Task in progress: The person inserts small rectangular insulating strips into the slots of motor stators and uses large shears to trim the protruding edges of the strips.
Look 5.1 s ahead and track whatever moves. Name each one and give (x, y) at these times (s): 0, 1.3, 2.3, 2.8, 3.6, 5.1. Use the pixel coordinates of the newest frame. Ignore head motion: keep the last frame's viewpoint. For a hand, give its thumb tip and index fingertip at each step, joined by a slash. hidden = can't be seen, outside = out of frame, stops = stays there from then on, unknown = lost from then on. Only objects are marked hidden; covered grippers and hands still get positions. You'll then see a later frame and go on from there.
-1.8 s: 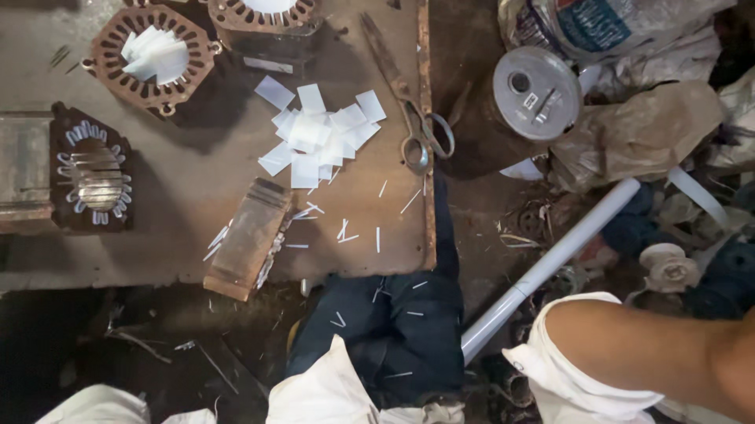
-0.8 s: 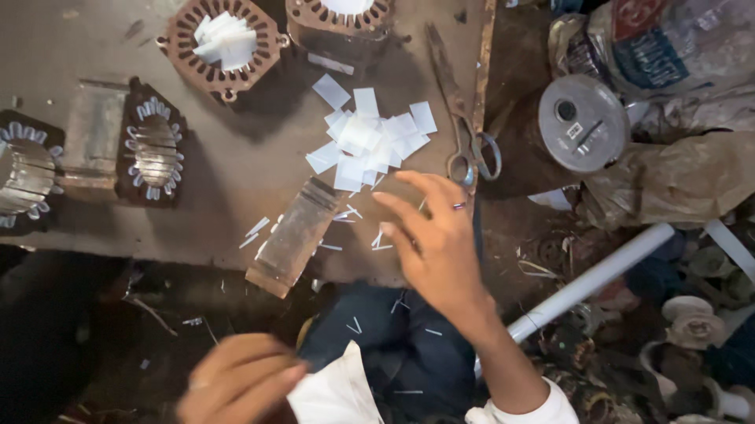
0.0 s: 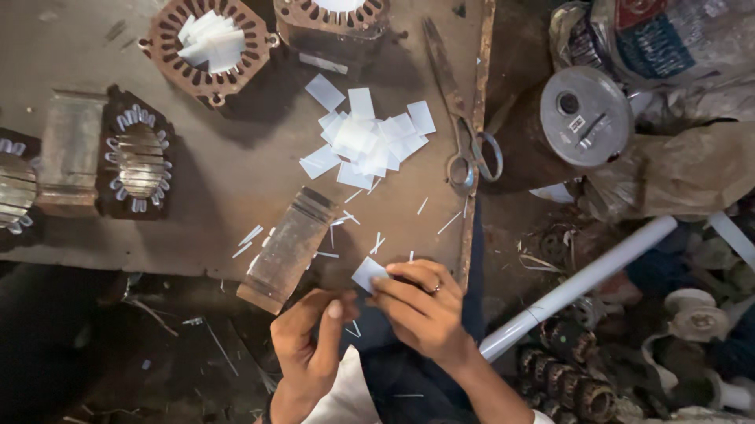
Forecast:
thin rusty stator core: (288, 250) (288, 250) (287, 226) (292, 213) (288, 191) (274, 223)
white insulating strip: (369, 276) (380, 326) (373, 277) (340, 253) (334, 229) hidden
white insulating strip: (355, 175) (355, 175) (355, 175) (355, 175) (355, 175) (373, 289)
left hand: (337, 300)/(348, 297) (366, 329)/(372, 322) (327, 229)/(275, 168) (317, 230)/(280, 176) (319, 192)/(286, 149) (354, 309)/(338, 316)
right hand: (376, 298)/(383, 292) (387, 333)/(388, 313) (388, 280)/(392, 272) (354, 262)/(363, 253) (331, 242)/(345, 215) (396, 296)/(389, 290)

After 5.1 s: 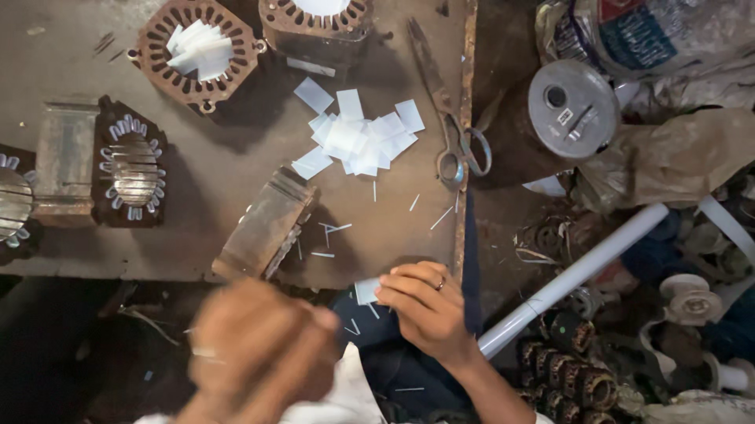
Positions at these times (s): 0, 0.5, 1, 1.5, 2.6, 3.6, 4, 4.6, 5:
thin rusty stator core: (267, 226) (267, 226) (267, 226) (267, 226) (290, 221) (285, 223) (272, 268) (259, 253) (267, 257)
white insulating strip: (368, 291) (405, 304) (379, 315) (383, 292) (317, 239) (325, 225) hidden hidden hidden
white insulating strip: (311, 164) (311, 164) (311, 164) (311, 164) (311, 164) (311, 164) (311, 164) (305, 153) (323, 202)
left hand: (348, 309)/(332, 316) (389, 314)/(386, 301) (364, 322)/(365, 318) (234, 318)/(225, 300) (303, 246)/(261, 200) (281, 246)/(262, 200) (217, 278)/(253, 266) (200, 282)/(255, 255) (219, 278)/(254, 255)
right hand: (391, 296)/(384, 291) (414, 295)/(421, 291) (391, 317)/(384, 295) (398, 282)/(392, 278) (321, 244)/(324, 231) (327, 227)/(339, 209) (370, 198)/(371, 161) (333, 206)/(305, 166) (351, 319)/(349, 249)

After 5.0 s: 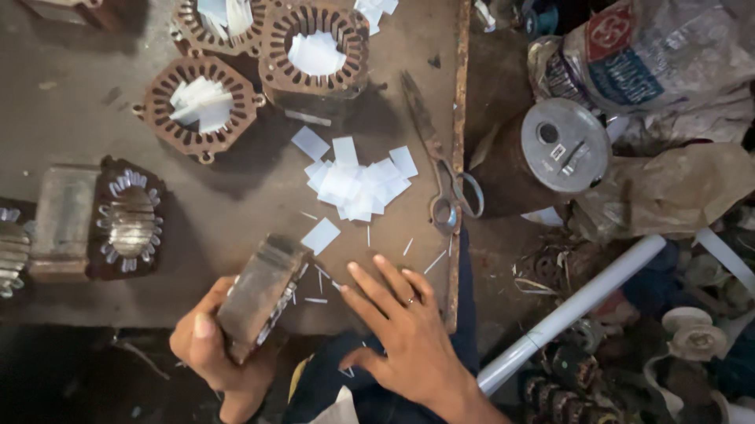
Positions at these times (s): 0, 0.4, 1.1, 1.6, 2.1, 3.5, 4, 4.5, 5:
thin rusty stator core: (262, 296) (258, 295) (257, 285) (257, 285) (257, 285) (286, 279) (289, 271) stops
white insulating strip: (320, 236) (324, 219) (350, 339) (374, 353) (363, 368) (318, 273) (318, 266) (322, 275) (314, 268)
left hand: (213, 319)/(249, 291) (195, 324)/(250, 281) (307, 381)/(264, 348) (361, 362)/(353, 350) (346, 375)/(354, 366) (276, 256)/(255, 292) (277, 262)/(260, 293) (275, 258)/(256, 289) (271, 254)/(256, 291)
right hand: (346, 355)/(345, 284) (316, 324)/(317, 231) (372, 336)/(379, 333) (386, 349)/(395, 346) (380, 365)/(371, 358) (329, 281)/(332, 271) (324, 274)/(331, 265) (329, 283)/(331, 263) (323, 270)/(333, 241)

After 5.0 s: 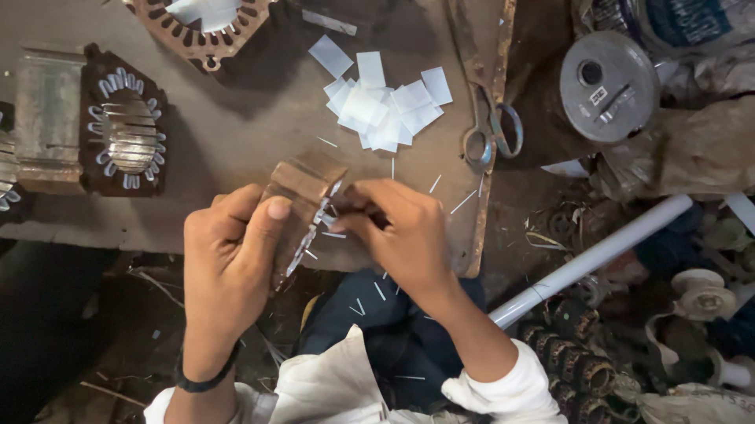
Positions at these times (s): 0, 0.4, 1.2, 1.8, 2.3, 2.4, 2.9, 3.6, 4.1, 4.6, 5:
thin rusty stator core: (301, 214) (306, 215) (324, 205) (324, 205) (324, 205) (324, 205) (324, 205) (316, 206) (317, 205) (314, 206) (312, 200)
white insulating strip: hidden hidden (427, 170) (400, 300) (375, 304) (368, 307) (349, 219) (352, 221) (351, 219) hidden hidden
left hand: (286, 197)/(267, 237) (292, 191)/(259, 236) (292, 209)/(280, 215) (391, 313)/(389, 294) (361, 308)/(369, 301) (360, 306)/(366, 304) (272, 276)/(257, 217) (274, 260)/(300, 209) (277, 261)/(299, 208) (268, 260)/(296, 205) (263, 251)/(295, 201)
right hand: (339, 221)/(352, 190) (381, 171)/(393, 155) (453, 157)/(452, 153) (416, 286)/(423, 284) (401, 311)/(386, 290) (399, 312)/(380, 292) (361, 228)/(368, 218) (342, 231)/(351, 206) (352, 227)/(372, 193) (350, 201)/(370, 182) (431, 136)/(446, 101)

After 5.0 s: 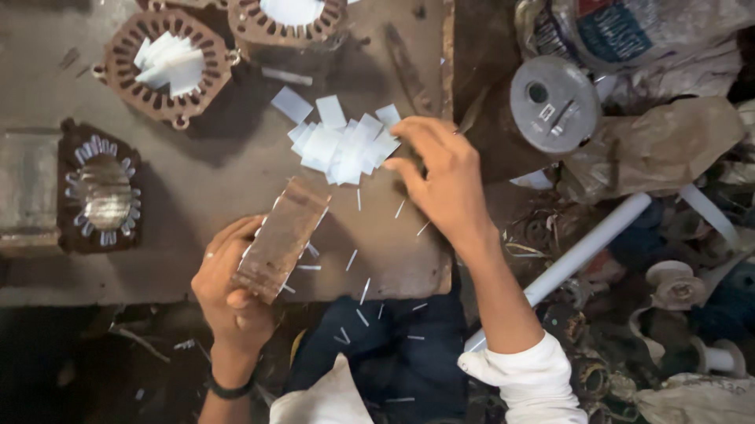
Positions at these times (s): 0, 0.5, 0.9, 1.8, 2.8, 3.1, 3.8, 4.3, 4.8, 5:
white insulating strip: hidden hidden hidden (372, 318) (370, 302) (345, 275) (312, 241) (317, 255) (317, 254) hidden
left hand: (238, 295)/(268, 242) (236, 298)/(265, 245) (222, 300)/(252, 244) (360, 329)/(358, 310) (223, 319)/(215, 301) (261, 289)/(273, 249) (229, 300)/(255, 262) (249, 279)/(268, 271) (251, 275)/(268, 262) (249, 280)/(268, 257)
right hand: (389, 165)/(397, 133) (376, 168)/(376, 151) (366, 166)/(369, 152) (384, 312)/(388, 309) (384, 297)/(382, 291) (359, 275)/(361, 266) (322, 251)/(329, 241) (322, 263)/(326, 246) (322, 259)/(331, 241) (322, 244)/(333, 228)

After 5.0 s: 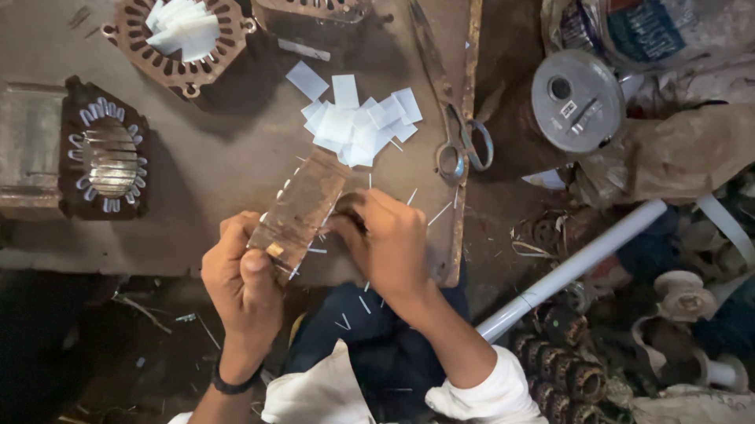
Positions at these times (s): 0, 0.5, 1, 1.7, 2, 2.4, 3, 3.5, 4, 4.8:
thin rusty stator core: (300, 214) (276, 257) (276, 237) (280, 240) (280, 240) (280, 240) (297, 195) (310, 180) (308, 190) (272, 228)
white insulating strip: hidden (397, 135) (393, 227) (397, 308) (389, 320) (365, 323) (341, 209) (329, 202) (338, 206) hidden
left hand: (253, 253)/(274, 232) (214, 281)/(259, 261) (210, 265)/(234, 234) (385, 319)/(381, 307) (371, 329)/(376, 313) (355, 332)/(359, 319) (275, 240)/(270, 197) (305, 209)/(281, 167) (296, 217)/(274, 163) (229, 289)/(251, 193)
right hand: (328, 224)/(341, 208) (395, 182)/(407, 139) (377, 288)/(403, 246) (414, 301)/(412, 299) (415, 322)/(408, 308) (389, 315)/(380, 309) (355, 220)/(360, 208) (340, 211)/(350, 199) (338, 223)/(346, 195) (374, 197)/(379, 165)

